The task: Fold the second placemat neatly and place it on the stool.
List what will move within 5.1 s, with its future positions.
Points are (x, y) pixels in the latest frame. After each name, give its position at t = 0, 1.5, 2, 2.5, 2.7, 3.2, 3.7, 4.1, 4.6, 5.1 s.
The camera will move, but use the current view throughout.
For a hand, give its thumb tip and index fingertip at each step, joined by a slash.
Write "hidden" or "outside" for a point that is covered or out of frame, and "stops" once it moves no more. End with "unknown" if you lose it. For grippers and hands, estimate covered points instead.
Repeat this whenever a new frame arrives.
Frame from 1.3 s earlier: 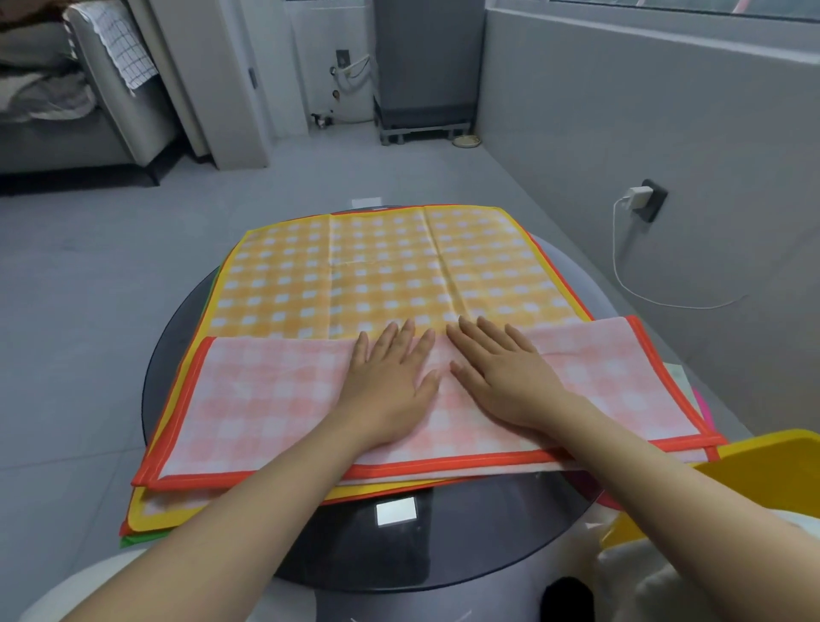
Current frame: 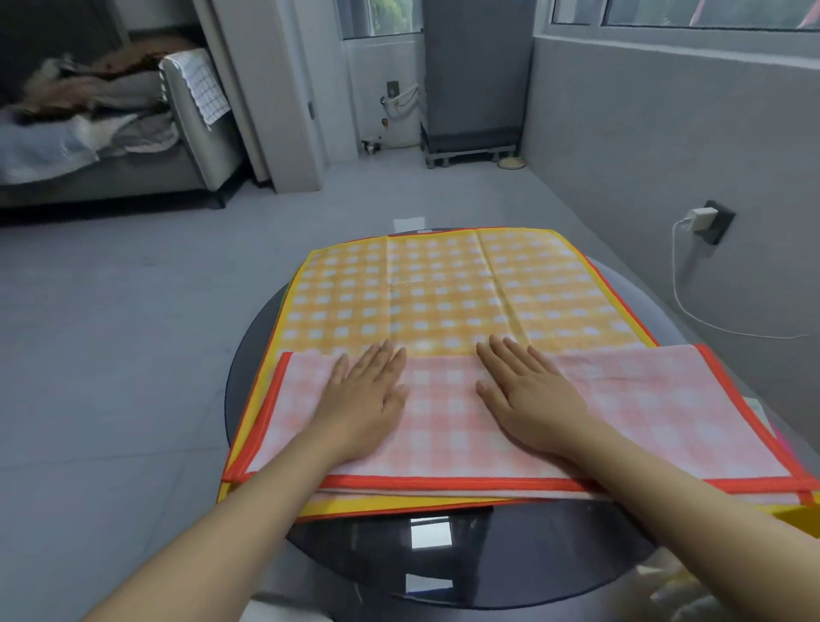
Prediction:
pink checked placemat with red trim: (506, 421) (505, 422) (536, 429) (604, 417) (606, 417) (597, 421) (585, 419) (577, 388) stops
left hand: (404, 380)/(403, 341) (295, 330)/(291, 338) (407, 274)/(402, 284) (530, 345)/(510, 346) (540, 359)/(516, 352) (495, 369)/(504, 351) (523, 397)/(517, 355) (534, 396)/(511, 364) (539, 404)/(521, 352) (543, 407)/(520, 356)
right hand: (479, 376)/(479, 336) (398, 481)/(400, 363) (448, 378)/(449, 351) (531, 400)/(546, 383) (542, 431)/(553, 391) (561, 437)/(558, 399) (572, 427)/(552, 408) (607, 372)/(585, 357) (576, 394)/(570, 355) (594, 412)/(605, 364)

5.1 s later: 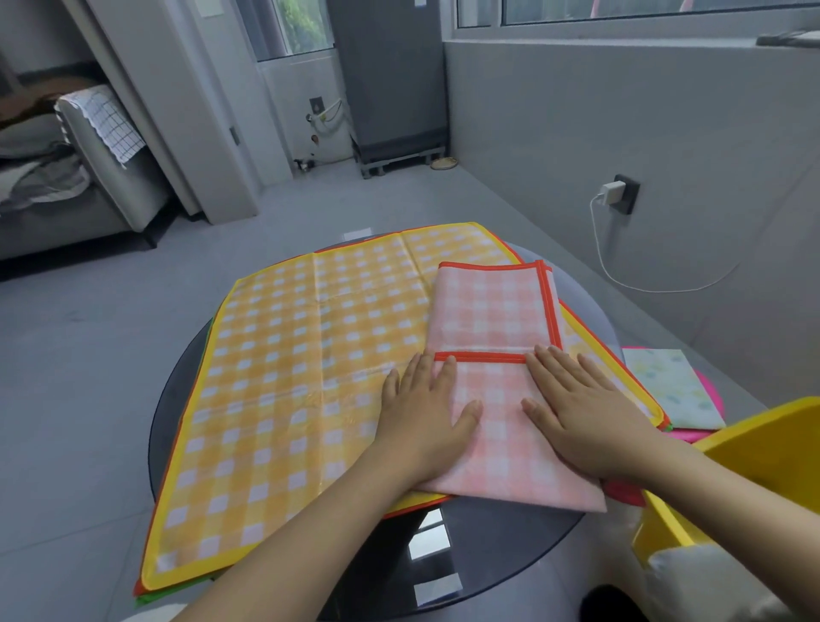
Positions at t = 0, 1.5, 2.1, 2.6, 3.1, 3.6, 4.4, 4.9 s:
pink checked placemat with red trim: (500, 375) (501, 373) (500, 365) (516, 412) (515, 415) (511, 419) (509, 418) (558, 368)
left hand: (474, 395)/(449, 349) (434, 341)/(426, 344) (403, 313)/(423, 334) (427, 336)/(440, 358) (470, 370)/(455, 347) (496, 398)/(474, 346) (452, 406)/(430, 361) (478, 350)/(462, 325)
right hand: (519, 391)/(526, 342) (547, 334)/(552, 340) (566, 302)/(552, 325) (554, 326)/(548, 346) (527, 371)/(530, 340) (526, 394)/(525, 337) (552, 386)/(568, 372) (631, 312)/(627, 308)

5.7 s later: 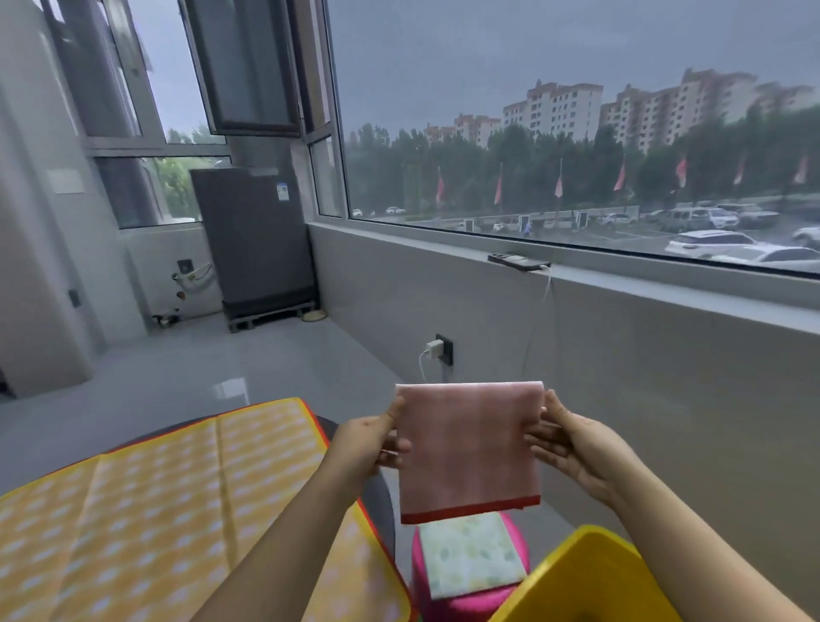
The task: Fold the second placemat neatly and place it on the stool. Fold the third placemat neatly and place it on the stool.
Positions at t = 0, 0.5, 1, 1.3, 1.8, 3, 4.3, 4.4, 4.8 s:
pink checked placemat with red trim: (469, 449) (503, 443) (490, 478) (468, 508) (461, 534) (472, 532) stops
yellow checked placemat: (160, 532) (160, 532) (160, 532) (160, 532) (160, 532) (160, 532) (160, 532) (160, 532) (174, 576)
left hand: (399, 392)/(406, 430) (446, 406)/(450, 435) (442, 495)/(437, 482) (432, 540)/(426, 516) (439, 564)/(424, 546) (458, 523)/(447, 512) outside outside outside
right hand: (544, 391)/(526, 414) (557, 412)/(549, 429) (533, 490)/(526, 468) (516, 523)/(506, 493) (510, 554)/(497, 521) (500, 513)/(502, 486) outside outside outside

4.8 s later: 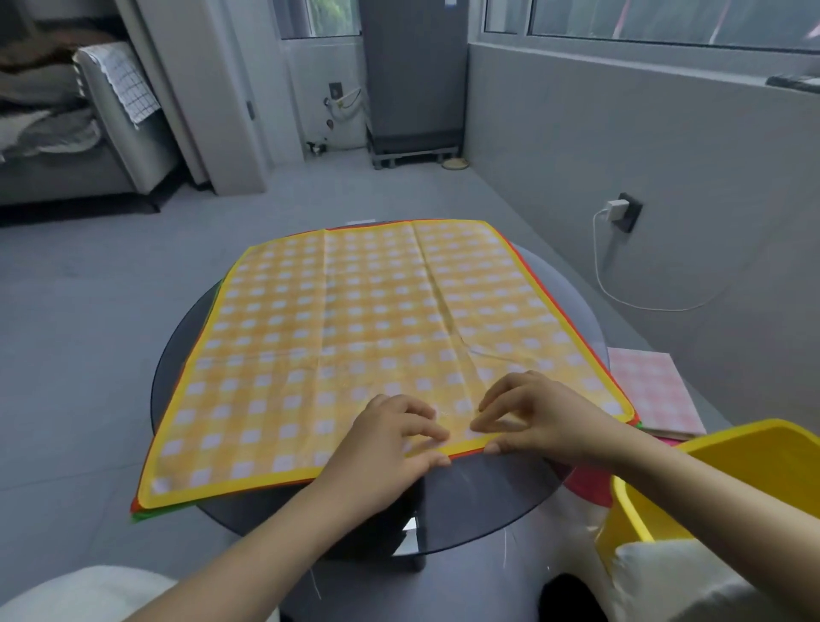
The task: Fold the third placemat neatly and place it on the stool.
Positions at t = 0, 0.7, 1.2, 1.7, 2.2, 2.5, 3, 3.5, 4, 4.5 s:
left hand: (452, 450)/(455, 429) (422, 419)/(415, 432) (387, 317)/(383, 328) (382, 296)/(387, 282) (402, 346)/(396, 308) (400, 347)/(397, 309) (402, 346)/(399, 309) (399, 345)/(397, 309) (308, 353)/(306, 320) (304, 329)/(305, 305)
right hand: (475, 445)/(465, 424) (479, 394)/(480, 404) (461, 301)/(461, 313) (438, 284)/(437, 288) (444, 292)/(442, 296) (414, 325)/(406, 311) (507, 336)/(497, 303) (415, 325)/(411, 300) (410, 334)/(404, 300) (402, 315)/(405, 309)

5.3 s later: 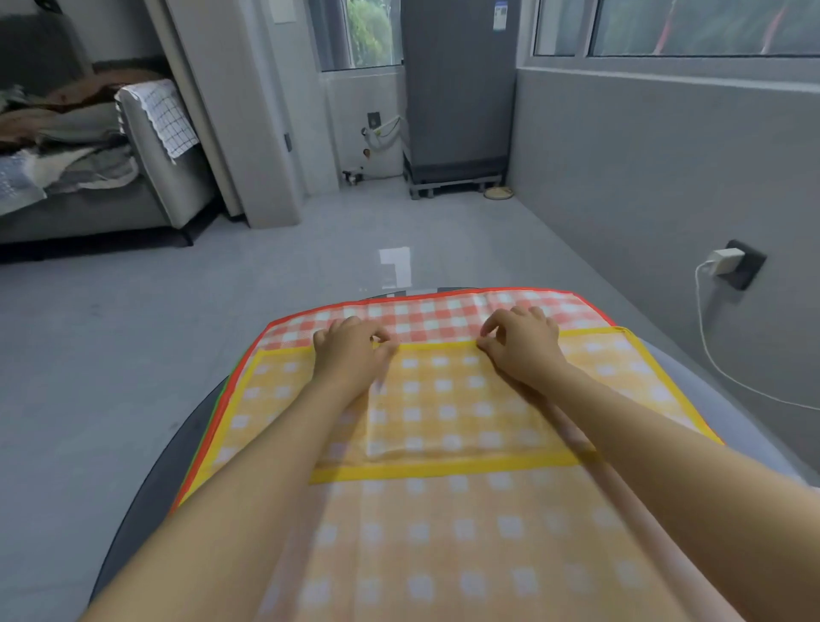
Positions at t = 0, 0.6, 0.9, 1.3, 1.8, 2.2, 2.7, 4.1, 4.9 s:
yellow checked placemat: (448, 481) (477, 550) outside outside outside outside outside stops
left hand: (391, 334)/(391, 337) (379, 340)/(363, 348) (377, 552)/(355, 565) outside outside outside (489, 595)/(465, 495) (483, 591)/(465, 495) (283, 570)/(266, 492)
right hand: (480, 332)/(485, 329) (536, 312)/(529, 315) (632, 521)/(629, 525) outside outside outside outside (581, 514)/(579, 442) (465, 582)/(459, 479)

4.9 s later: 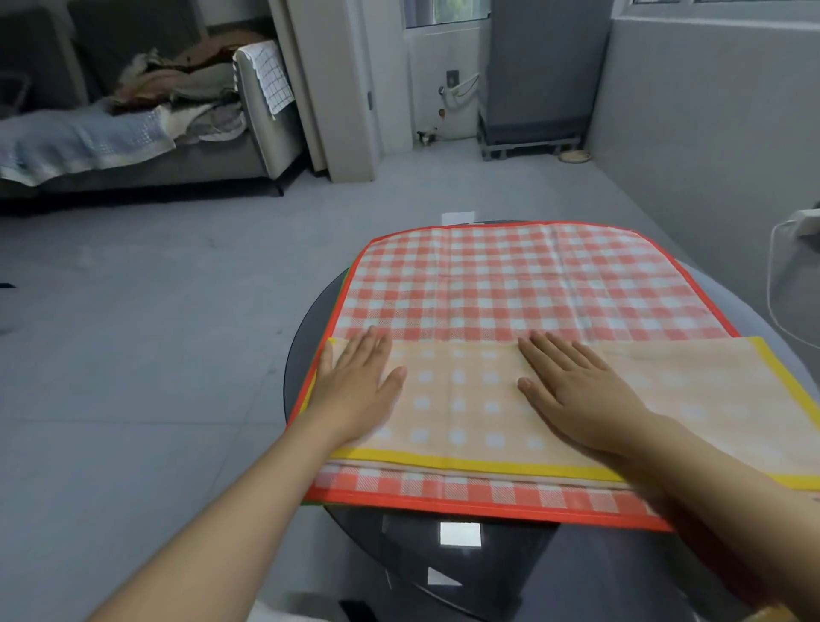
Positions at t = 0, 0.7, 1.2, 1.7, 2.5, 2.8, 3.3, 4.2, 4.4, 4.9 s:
yellow checked placemat: (545, 408) (528, 403) (533, 407) (552, 410) (648, 411) (645, 411) (627, 399) (610, 386) stops
left hand: (400, 364)/(387, 326) (374, 347)/(350, 330) (335, 337)/(334, 346) (378, 269)/(383, 290) (600, 346)/(569, 347) (602, 354)/(569, 353) (565, 364)/(556, 352) (610, 411)/(595, 354) (596, 403)/(568, 347) (568, 369)/(557, 361)
right hand: (520, 371)/(520, 327) (434, 419)/(435, 346) (437, 454)/(435, 352) (448, 415)/(458, 345) (597, 419)/(601, 375) (596, 432)/(603, 376) (635, 417)/(630, 366) (665, 429)/(617, 363) (687, 420)/(650, 358) (652, 386)/(647, 360)

